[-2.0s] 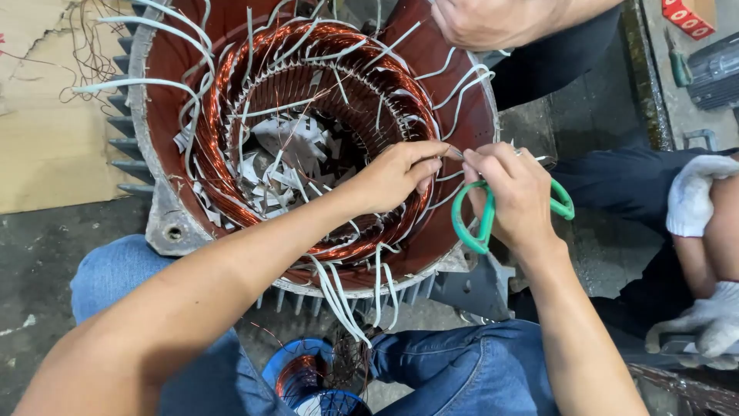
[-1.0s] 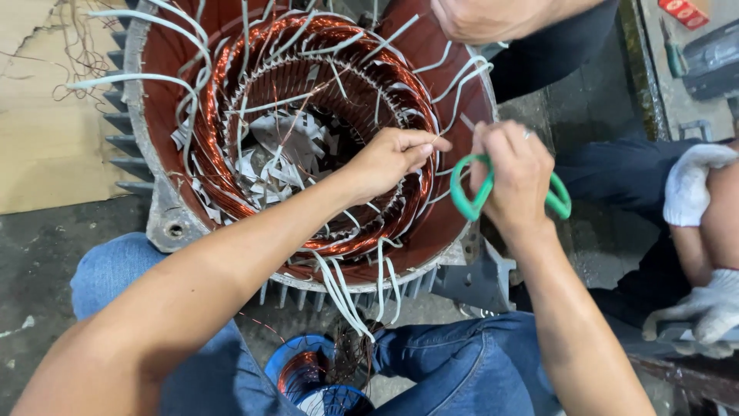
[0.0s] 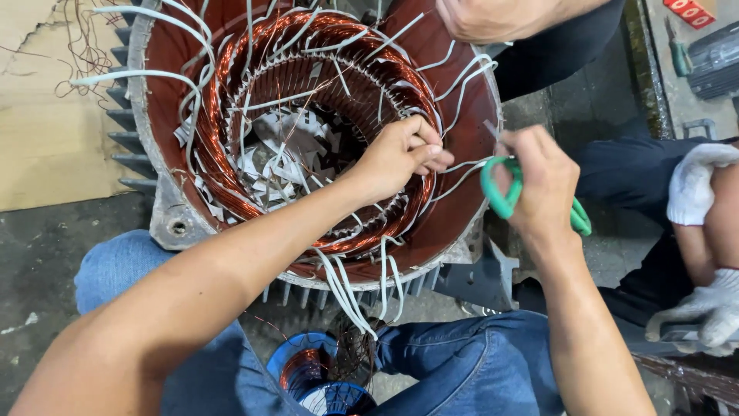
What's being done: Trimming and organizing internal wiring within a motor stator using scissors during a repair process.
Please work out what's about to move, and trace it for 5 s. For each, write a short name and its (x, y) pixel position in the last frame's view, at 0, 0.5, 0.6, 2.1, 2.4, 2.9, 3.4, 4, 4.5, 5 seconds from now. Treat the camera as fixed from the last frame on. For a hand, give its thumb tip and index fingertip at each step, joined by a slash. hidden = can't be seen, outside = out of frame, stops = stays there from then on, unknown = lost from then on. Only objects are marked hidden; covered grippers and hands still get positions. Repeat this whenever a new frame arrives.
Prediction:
green-handled scissors: (525, 192) (504, 195) (503, 198) (432, 207) (435, 206) (437, 210) (437, 210) (586, 197) (518, 208) (502, 222)
white-sleeved copper lead wire: (436, 157) (433, 160) (431, 161) (414, 157) (416, 155) (417, 157) (417, 153) hidden hidden hidden
left hand: (440, 148)/(443, 146) (439, 158)/(440, 156) (439, 159)/(440, 158) (401, 128)/(411, 136) (409, 130)/(419, 137) (420, 136)/(437, 140) (420, 134)/(436, 138) (439, 222)/(453, 229) (455, 259)/(449, 252) (443, 259)/(455, 213)
right hand: (502, 155)/(502, 148) (479, 166)/(479, 166) (481, 167)/(479, 168) (420, 163)/(419, 163) (425, 160)/(420, 161) (424, 167)/(419, 169) (424, 164)/(420, 169) (520, 202)/(523, 208) (460, 237)/(488, 233) (453, 235)/(462, 233)

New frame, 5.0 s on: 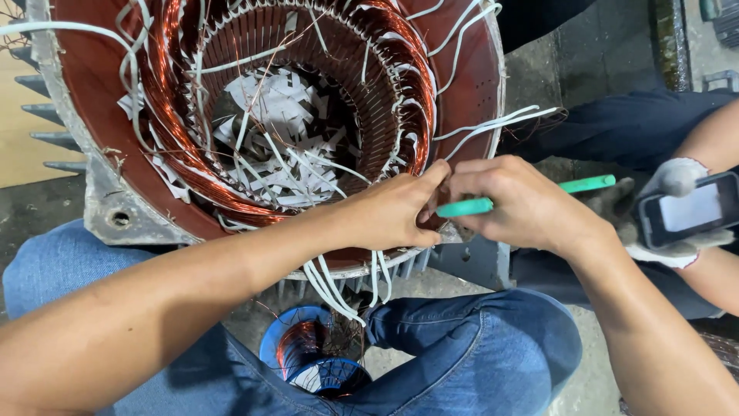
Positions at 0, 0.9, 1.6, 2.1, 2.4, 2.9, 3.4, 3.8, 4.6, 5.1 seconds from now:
green-handled scissors: (502, 200) (506, 161) (500, 164) (489, 179) (504, 146) (476, 145) (474, 154) (474, 175) (492, 184) (462, 164)
left hand: (435, 242)/(449, 189) (434, 194)/(443, 137) (437, 200)/(448, 145) (435, 194)/(442, 141) (431, 199)/(442, 139) (434, 199)/(437, 135) (430, 214)/(412, 168) (419, 218)/(413, 170) (431, 201)/(415, 169) (373, 123)/(372, 106)
right hand: (447, 215)/(456, 213) (456, 180)/(464, 185) (455, 181)/(457, 187) (439, 188)/(450, 195) (453, 154)/(462, 157) (430, 161)/(442, 159) (428, 169)/(431, 160) (431, 187)/(432, 178) (444, 187)/(441, 196) (449, 122)/(445, 119)

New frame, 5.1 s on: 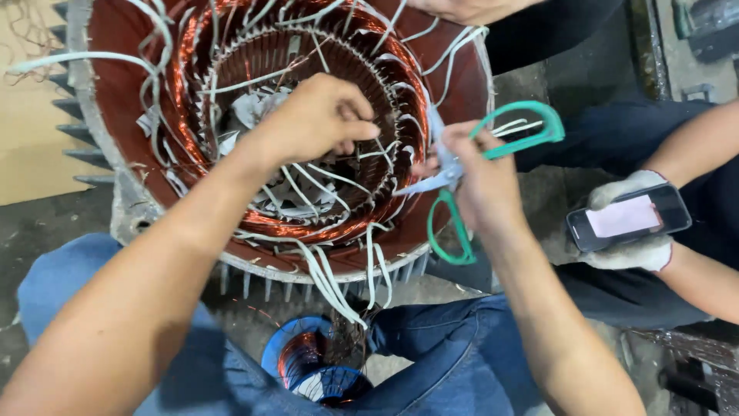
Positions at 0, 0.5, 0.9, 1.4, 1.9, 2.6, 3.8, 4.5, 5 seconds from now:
green-handled scissors: (455, 173) (442, 162) (439, 160) (416, 153) (422, 149) (404, 156) (403, 159) (415, 155) (416, 156)
white-sleeved copper lead wire: (382, 150) (396, 151) (392, 149) (367, 123) (373, 127) (360, 133) (357, 131) (366, 126) (365, 126)
left hand: (372, 137)/(371, 121) (383, 145)/(386, 128) (384, 125)/(388, 116) (341, 96)/(346, 92) (365, 106)/(368, 100) (354, 110)/(362, 106) (352, 119)/(359, 105) (352, 114)/(357, 103) (348, 113)/(355, 105)
right hand: (442, 135)/(438, 132) (410, 145)/(403, 135) (401, 143)/(394, 137) (385, 131)/(377, 126) (388, 123)/(383, 127) (372, 135)/(364, 130) (368, 132)/(364, 137) (388, 129)/(383, 132) (385, 132)/(381, 132)

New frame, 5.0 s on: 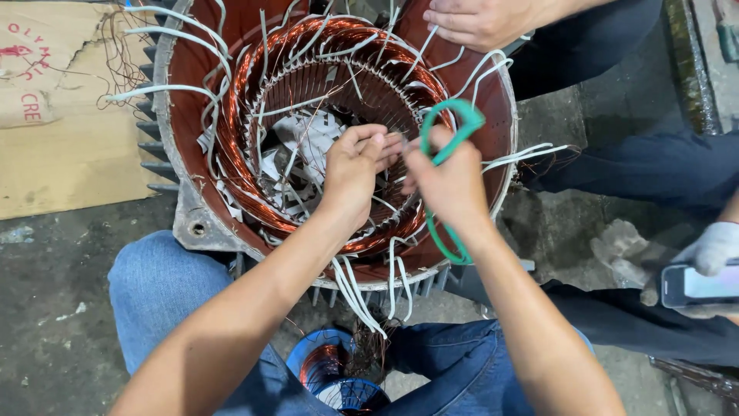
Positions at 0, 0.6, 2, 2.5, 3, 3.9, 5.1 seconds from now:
green-handled scissors: (439, 176) (494, 136) (503, 131) (492, 173) (445, 193) (451, 187) (457, 193)
white-sleeved copper lead wire: (393, 147) (387, 141) (419, 152) (419, 137) (413, 157) (411, 157) (418, 167)
left hand: (377, 136)/(384, 128) (378, 126)/(389, 131) (418, 143)/(428, 142) (416, 126)/(429, 140) (393, 143)/(403, 145) (399, 144)/(392, 143) (417, 160)/(408, 151)
right hand: (410, 153)/(406, 153) (483, 108)/(475, 83) (494, 90)/(501, 93) (472, 136)/(468, 131) (422, 170)/(420, 163) (422, 168)/(417, 166) (423, 176)/(424, 178)

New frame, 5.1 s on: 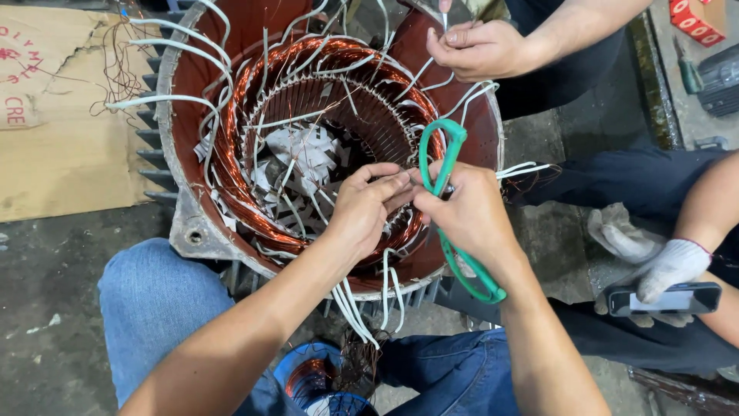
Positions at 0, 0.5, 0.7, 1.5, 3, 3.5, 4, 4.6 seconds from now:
green-handled scissors: (446, 208) (513, 190) (586, 186) (487, 217) (503, 214) (502, 206) (496, 217) (491, 211)
white-sleeved copper lead wire: (409, 183) (423, 167) (438, 170) (442, 168) (439, 170) (438, 174) (434, 162) (441, 167)
left hand: (408, 176)/(399, 167) (422, 166)/(423, 154) (440, 174)/(447, 168) (442, 172)/(450, 168) (438, 172)/(450, 172) (439, 176)/(449, 173) (428, 161)/(441, 161) (434, 170)/(448, 179)
right hand: (414, 191)/(415, 193) (483, 159)/(477, 148) (565, 162)/(580, 138) (460, 186)/(461, 178) (480, 171)/(483, 181) (477, 177)/(485, 174) (471, 178)/(476, 182) (464, 168)/(469, 175)

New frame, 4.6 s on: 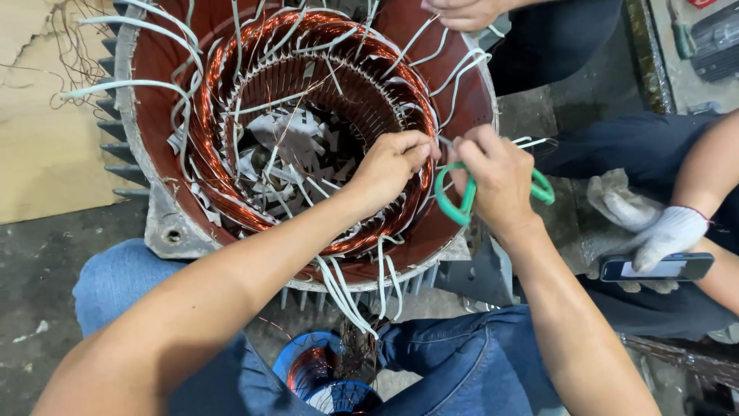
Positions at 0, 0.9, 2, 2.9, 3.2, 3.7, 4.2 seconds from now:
green-handled scissors: (485, 190) (495, 184) hidden (500, 193) (510, 192) (489, 174) (481, 172)
white-sleeved copper lead wire: (432, 146) (416, 139) hidden (390, 173) stops
left hand: (424, 149)/(439, 159) (417, 141)/(422, 140) (423, 101)/outside (331, 214)/(316, 201) (310, 152)/(321, 171) (398, 134)/(403, 129) (400, 115)/(412, 121)
right hand: (456, 146)/(461, 153) (495, 182)/(479, 117) (631, 190)/(581, 83) (498, 208)/(461, 167) (484, 190)/(468, 160) (496, 115)/(467, 123) (481, 114)/(458, 123)

